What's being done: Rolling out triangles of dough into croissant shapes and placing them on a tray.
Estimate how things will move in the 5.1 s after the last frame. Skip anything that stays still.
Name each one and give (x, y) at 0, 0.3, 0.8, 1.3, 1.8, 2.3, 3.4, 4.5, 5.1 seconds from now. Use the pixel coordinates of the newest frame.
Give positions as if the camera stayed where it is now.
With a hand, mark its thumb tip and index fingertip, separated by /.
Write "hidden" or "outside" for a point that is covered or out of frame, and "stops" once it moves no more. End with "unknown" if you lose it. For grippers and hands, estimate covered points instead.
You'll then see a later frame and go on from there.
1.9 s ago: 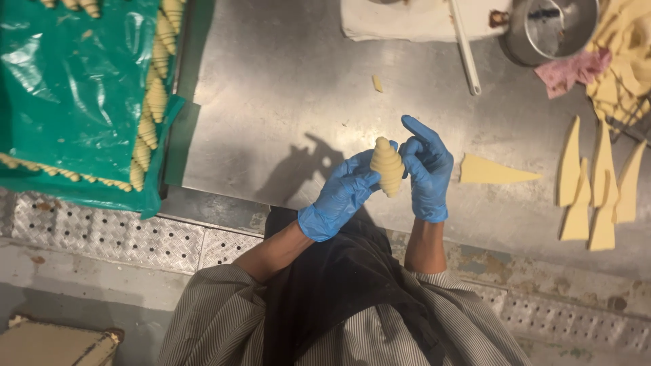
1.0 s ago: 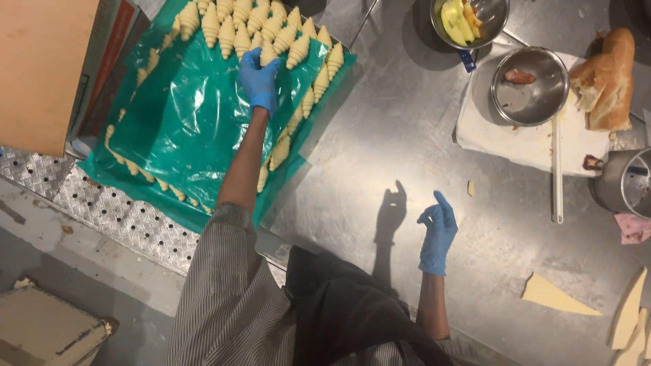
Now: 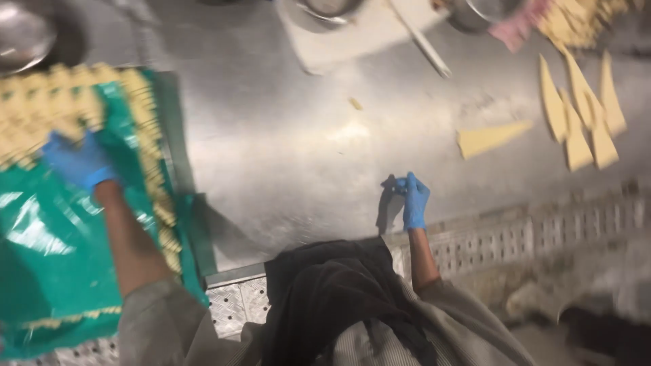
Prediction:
croissant dough piece: (486, 138) (486, 138) (483, 150) (506, 93) (287, 173) (297, 181) (293, 166) (287, 139) (287, 157)
left hand: (89, 130)/(50, 132) (114, 150)/(105, 147) (327, 198)/(328, 193) (329, 204)/(326, 192) (285, 197)/(288, 191) (288, 205)/(290, 194) (332, 222)/(307, 192) (327, 217)/(304, 187) (314, 239)/(280, 202)
right hand: (408, 175)/(401, 175) (443, 171)/(480, 164) (453, 149)/(454, 150) (522, 105)/(517, 104) (298, 218)/(296, 204) (280, 150)/(268, 157) (276, 121)/(269, 127) (263, 39)/(259, 36) (312, 226)/(317, 197)

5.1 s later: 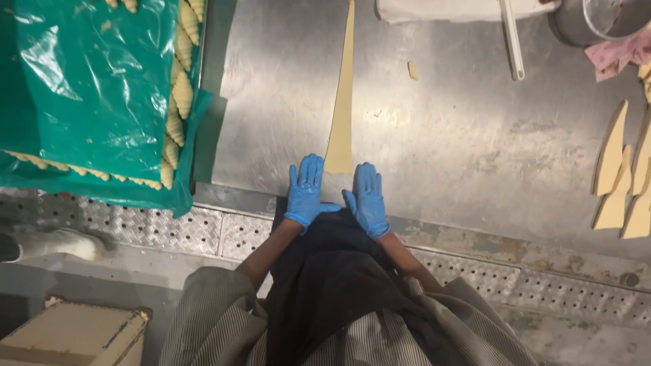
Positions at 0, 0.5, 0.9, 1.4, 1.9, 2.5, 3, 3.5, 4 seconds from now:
croissant dough piece: (343, 117) (347, 135) (346, 131) (344, 128) (342, 125) (340, 138) (340, 143) (340, 137) (342, 135)
left hand: (340, 209)/(319, 161) (347, 228)/(338, 178) (348, 220)/(339, 170) (350, 214)/(339, 165) (349, 209)/(339, 159) (336, 173)/(338, 150) (333, 162)/(335, 154) (335, 159)/(340, 147) (339, 153)/(341, 137)
right hand: (343, 196)/(359, 169) (335, 207)/(343, 180) (336, 197)/(344, 171) (338, 188)/(345, 162) (338, 187)/(345, 160) (342, 169)/(343, 156) (339, 168)/(340, 154) (340, 162)/(342, 146) (342, 158)/(344, 142)

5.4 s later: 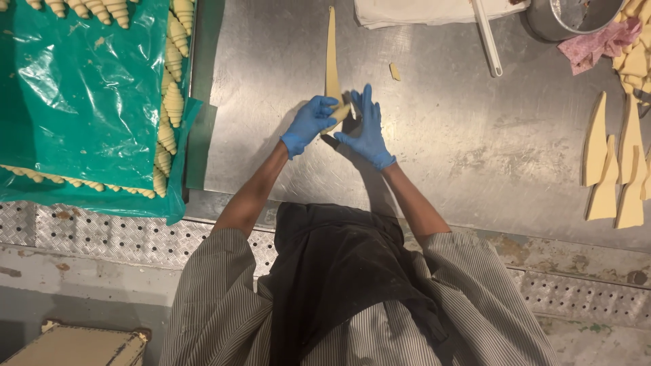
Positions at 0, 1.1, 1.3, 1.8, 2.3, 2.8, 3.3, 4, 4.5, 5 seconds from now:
croissant dough piece: (337, 114) (373, 178) (378, 185) (391, 188) (398, 191) (405, 198) (407, 198) (410, 200) stops
left hand: (333, 121)/(334, 104) (369, 186)/(380, 160) (370, 195)/(382, 166) (379, 193)/(393, 170) (387, 198)/(402, 174) (394, 203)/(408, 178) (395, 205)/(406, 178) (400, 211)/(411, 180) stops
right hand: (333, 134)/(366, 86) (378, 191)/(371, 133) (381, 197)/(373, 139) (392, 203)/(385, 145) (403, 204)/(401, 146) (412, 212)/(410, 156) (413, 215)/(414, 157) (417, 211)/(418, 154) (420, 210)/(423, 155) (424, 207)/(427, 154)

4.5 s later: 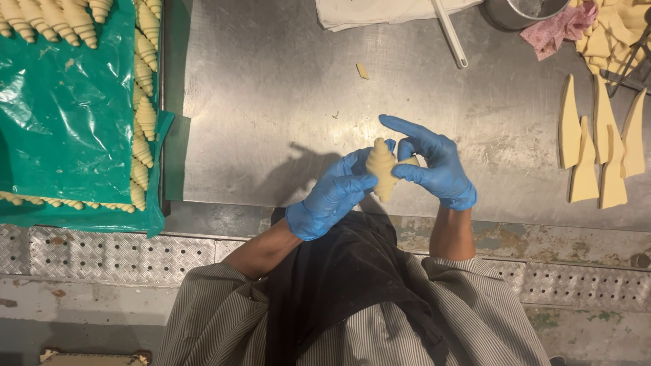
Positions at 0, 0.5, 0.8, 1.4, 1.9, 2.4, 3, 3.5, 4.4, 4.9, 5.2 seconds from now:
croissant dough piece: (381, 168) (382, 167) (383, 166) (384, 169) (383, 166) (381, 165) (382, 162) (321, 134) (134, 31) (121, 39) (121, 39)
left hand: (371, 178)/(382, 151) (371, 176)/(383, 151) (370, 171)/(385, 149) (373, 174)/(387, 153) (374, 171)/(385, 147) (375, 174)/(383, 145) (374, 173)/(377, 142) (298, 135)/(298, 117) (127, 20)/(95, 15) (169, 37)/(130, 26) (324, 139)/(318, 135)
right hand: (389, 175)/(386, 122) (392, 172)/(391, 121) (394, 171)/(394, 121) (393, 168)/(395, 118) (394, 166)/(398, 115) (394, 161)/(400, 113) (391, 148)/(398, 107) (325, 116)/(332, 80) (352, 115)/(360, 99) (467, 187)/(458, 185) (542, 227)/(535, 229)

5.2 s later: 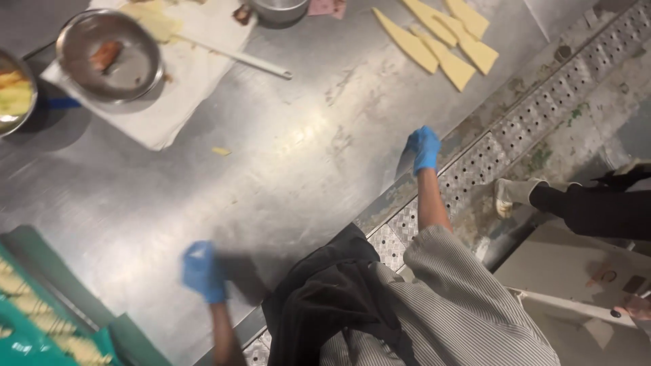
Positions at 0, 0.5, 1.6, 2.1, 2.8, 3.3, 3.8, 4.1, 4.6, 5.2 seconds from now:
croissant dough triangle: (452, 64) (454, 73) (213, 312) (206, 316) (211, 294) (207, 298) (185, 277) (196, 259) (188, 251) (182, 235)
flat dough triangle: hidden (452, 77) (255, 252) (256, 251) (394, 41) (336, 108) stops
left hand: (202, 247)/(197, 246) (300, 234)/(270, 216) (239, 260)/(242, 254) (231, 271)/(234, 268) (214, 293)/(206, 283) (206, 292)/(208, 281) (196, 297)/(196, 284) (240, 281)/(236, 271) (255, 262)/(219, 256) (253, 260)/(218, 253)
right hand: (424, 125)/(423, 131) (465, 78)/(464, 81) (244, 278)/(236, 269) (239, 275)/(231, 266) (398, 87)/(412, 84) (288, 207)/(297, 207) (173, 224)/(169, 232) (178, 231)/(176, 235) (147, 213)/(147, 220) (95, 172)/(98, 177)

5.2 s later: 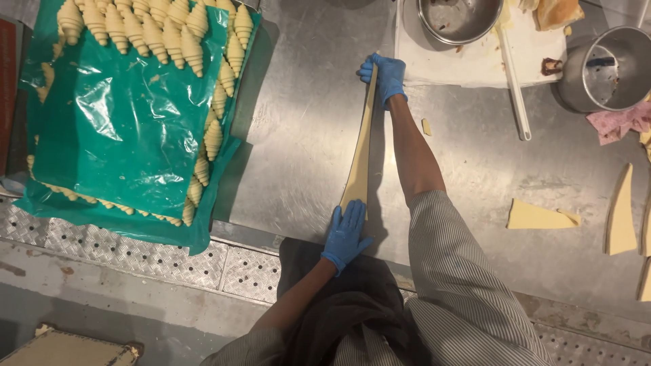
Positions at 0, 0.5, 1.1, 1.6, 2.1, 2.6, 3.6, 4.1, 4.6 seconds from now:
croissant dough triangle: (359, 163) (358, 178) (358, 185) (358, 182) (357, 182) (359, 178) (356, 182) (359, 182) (392, 206)
left hand: (373, 239)/(362, 204) (351, 245)/(332, 201) (353, 275)/(347, 225) (357, 267)/(350, 219) (358, 261)/(351, 214) (361, 247)/(354, 203) (352, 201)/(355, 188) (355, 197)/(365, 175) (380, 210)/(390, 197)
right hand: (374, 54)/(368, 58) (357, 230)/(377, 206) (343, 251)/(354, 226) (346, 242)/(357, 218) (347, 241)/(356, 217) (351, 229)/(358, 206) (355, 207)/(358, 191) (357, 200)/(362, 184) (392, 232)/(395, 176)

